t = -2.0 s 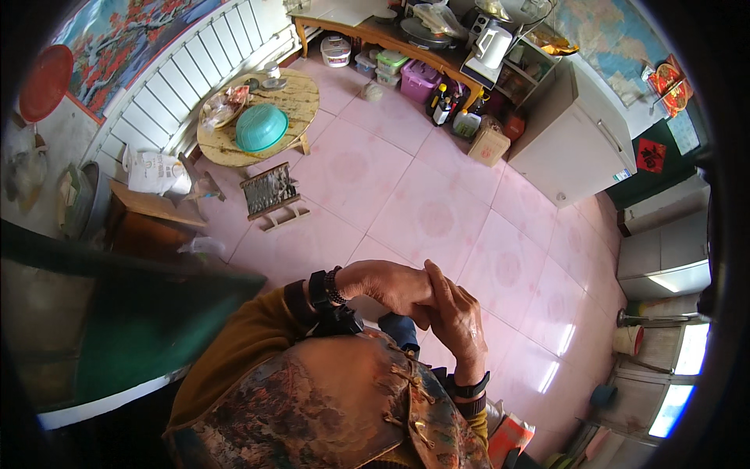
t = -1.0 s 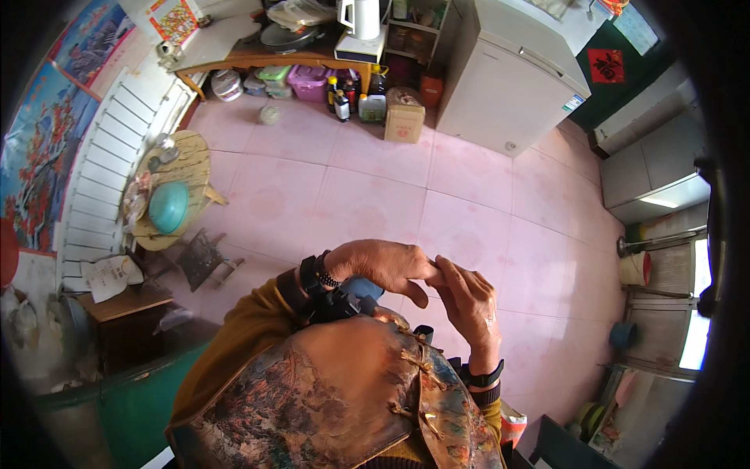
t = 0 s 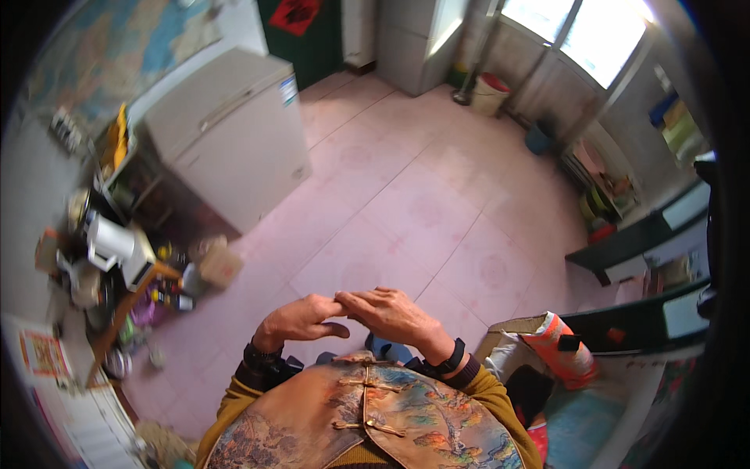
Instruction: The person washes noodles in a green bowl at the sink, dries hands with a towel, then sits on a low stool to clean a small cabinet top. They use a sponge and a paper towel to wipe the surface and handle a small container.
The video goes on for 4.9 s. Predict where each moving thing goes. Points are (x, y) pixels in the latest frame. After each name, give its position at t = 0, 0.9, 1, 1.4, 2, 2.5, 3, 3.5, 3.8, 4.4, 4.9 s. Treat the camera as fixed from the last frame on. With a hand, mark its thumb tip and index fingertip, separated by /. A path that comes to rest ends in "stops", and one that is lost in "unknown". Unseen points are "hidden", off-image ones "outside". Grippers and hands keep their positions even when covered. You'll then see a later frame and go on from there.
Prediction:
left hand: (347, 339)/(356, 319) (506, 207)/(529, 196) (516, 200)/(538, 191) (557, 203)/(573, 205) (599, 203)/(610, 205) (611, 169)/(614, 169) (607, 153)/(608, 152) (607, 141)/(609, 140) (605, 133)/(606, 132) (598, 133)/(598, 132) (599, 142)/(598, 141)
right hand: (355, 316)/(340, 293) (525, 207)/(529, 195) (534, 201)/(537, 190) (570, 211)/(575, 204) (605, 209)/(607, 204) (613, 171)/(614, 169) (609, 154)/(608, 155) (608, 148)/(606, 147) (607, 149)/(604, 150) (593, 175)/(590, 184) (587, 179)/(581, 183)

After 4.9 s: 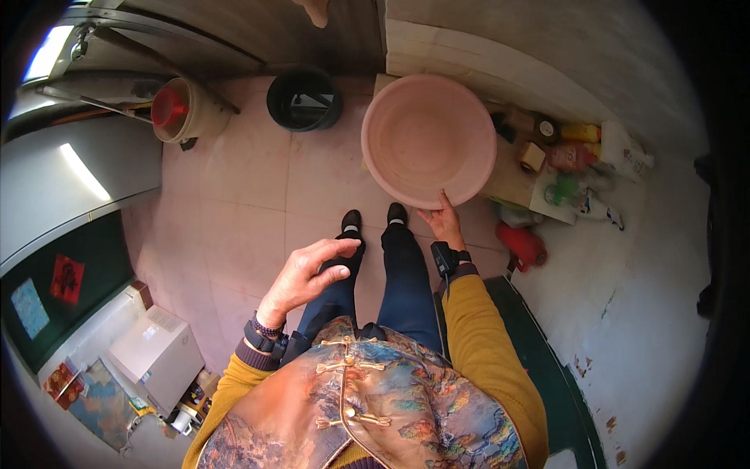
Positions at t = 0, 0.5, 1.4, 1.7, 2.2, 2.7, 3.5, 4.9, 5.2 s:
pink plastic basin: (428, 141) (429, 141) (329, 129) (296, 118) (289, 101) (292, 96) stops
left hand: (350, 272)/(357, 243) (373, 259)/(380, 233) (262, 208)/(268, 184) (241, 216)/(245, 197) (244, 230)/(247, 212) (251, 224)/(254, 205) (331, 222)/(340, 195) (499, 263)/(511, 240) (511, 261)/(521, 238)
right hand: (440, 190)/(435, 188) (435, 197)/(437, 189) (376, 188)/(381, 179) (345, 162)/(348, 155) (330, 135)/(333, 130) (326, 124)/(330, 124) (410, 148)/(408, 145) (551, 201)/(566, 193) (558, 208)/(568, 204)

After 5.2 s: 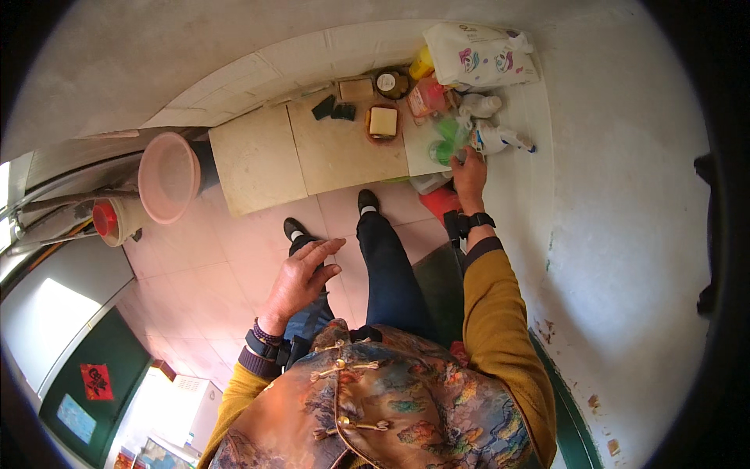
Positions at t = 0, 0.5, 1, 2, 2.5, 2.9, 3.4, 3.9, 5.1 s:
brown soap dish with yellow soap: (382, 122) (382, 122) (386, 124) (431, 145) (428, 142) hidden hidden hidden hidden
clear green bottle: (445, 152) (462, 154) (462, 154) (462, 154) (462, 154) hidden hidden hidden hidden
left hand: (339, 269)/(342, 240) (333, 267)/(332, 239) (315, 270)/(314, 244) (320, 268)/(320, 242) (298, 276)/(294, 249) (214, 297)/(200, 275) (185, 347)/(168, 335) (227, 387)/(211, 383) (274, 459)/(270, 462)
right hand: (453, 157)/(464, 146) (476, 155)/(490, 147) (400, 140)/(399, 143) (436, 159)/(443, 162) (421, 159)/(418, 162) (263, 171)/(268, 171) (170, 198)/(184, 201) (188, 195)/(191, 186) (229, 447)/(230, 444)

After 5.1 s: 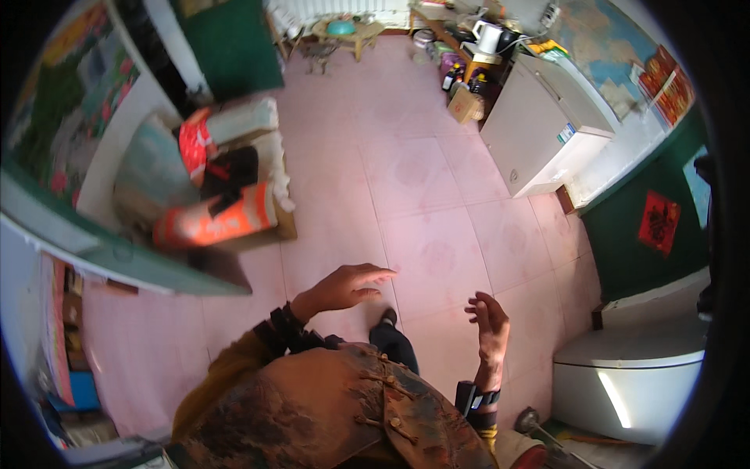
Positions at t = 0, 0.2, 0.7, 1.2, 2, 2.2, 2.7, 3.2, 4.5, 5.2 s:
left hand: (379, 297)/(395, 274) (387, 232)/(399, 207) (354, 121)/(356, 117) (348, 67)/(350, 60) (331, 28)/(330, 21) (328, 21)/(328, 14) (324, 16)/(324, 12) (323, 16)/(325, 13) (316, 33)/(317, 34) (322, 19)/(326, 19)
right hand: (479, 303)/(477, 293) (458, 223)/(456, 212) (393, 104)/(390, 105) (375, 58)/(373, 61) (347, 18)/(345, 21) (342, 14)/(340, 17) (333, 13)/(330, 17) (331, 17)/(328, 20) (330, 60)/(337, 70) (322, 47)/(322, 49)

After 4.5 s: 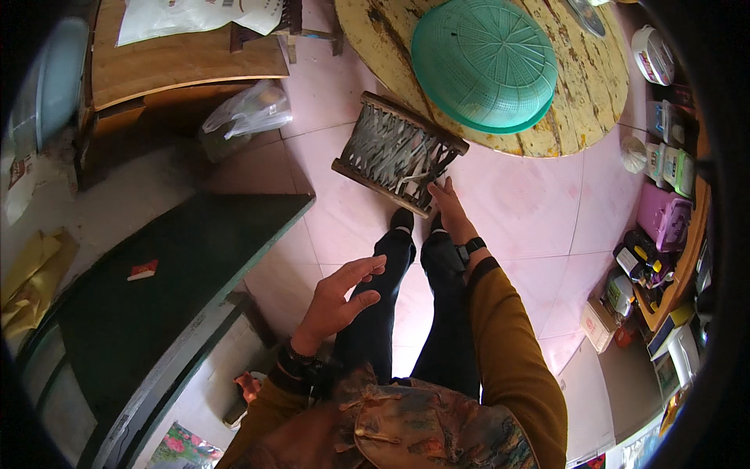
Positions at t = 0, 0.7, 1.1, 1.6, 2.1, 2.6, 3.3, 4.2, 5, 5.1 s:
folding wooden stool with woven seat: (398, 154) (423, 209) (484, 318) (468, 423) outside outside outside outside (389, 463) (390, 463)
left hand: (378, 295)/(382, 258) (402, 352)/(428, 317) (445, 420)/(492, 411) outside outside outside outside outside outside outside
right hand: (428, 180)/(446, 176) (407, 225)/(405, 227) (468, 335)/(462, 331) (460, 425)/(460, 419) outside/(435, 465) outside outside outside (389, 462)/(390, 461) (389, 462)/(390, 462)

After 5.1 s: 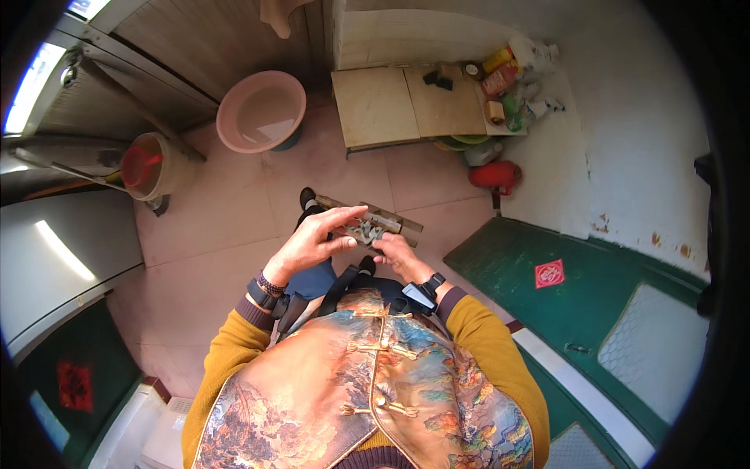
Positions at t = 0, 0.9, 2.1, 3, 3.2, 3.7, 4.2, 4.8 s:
folding wooden stool with woven seat: (369, 226) (371, 222) (377, 250) (379, 217) stops
dark green scouring sponge: (431, 77) (431, 77) (431, 77) (431, 77) (431, 77) (431, 77) (431, 77) (413, 92)
dark green scouring sponge: (444, 83) (444, 83) (444, 83) (444, 83) (444, 83) (443, 83) (442, 83) (424, 98)
left hand: (358, 245)/(366, 209) (375, 188)/(373, 169) (380, 183)/(384, 172) (379, 166)/(388, 150) (384, 159)/(390, 143) (382, 129)/(384, 116) (375, 128)/(378, 117) (360, 115)/(362, 107)
right hand: (373, 241)/(372, 243) (396, 228)/(399, 227) (387, 238)/(386, 237) (378, 152)/(369, 148) (398, 128)/(397, 128) (448, 89)/(448, 81) (446, 88)/(447, 77) (423, 103)/(428, 92)

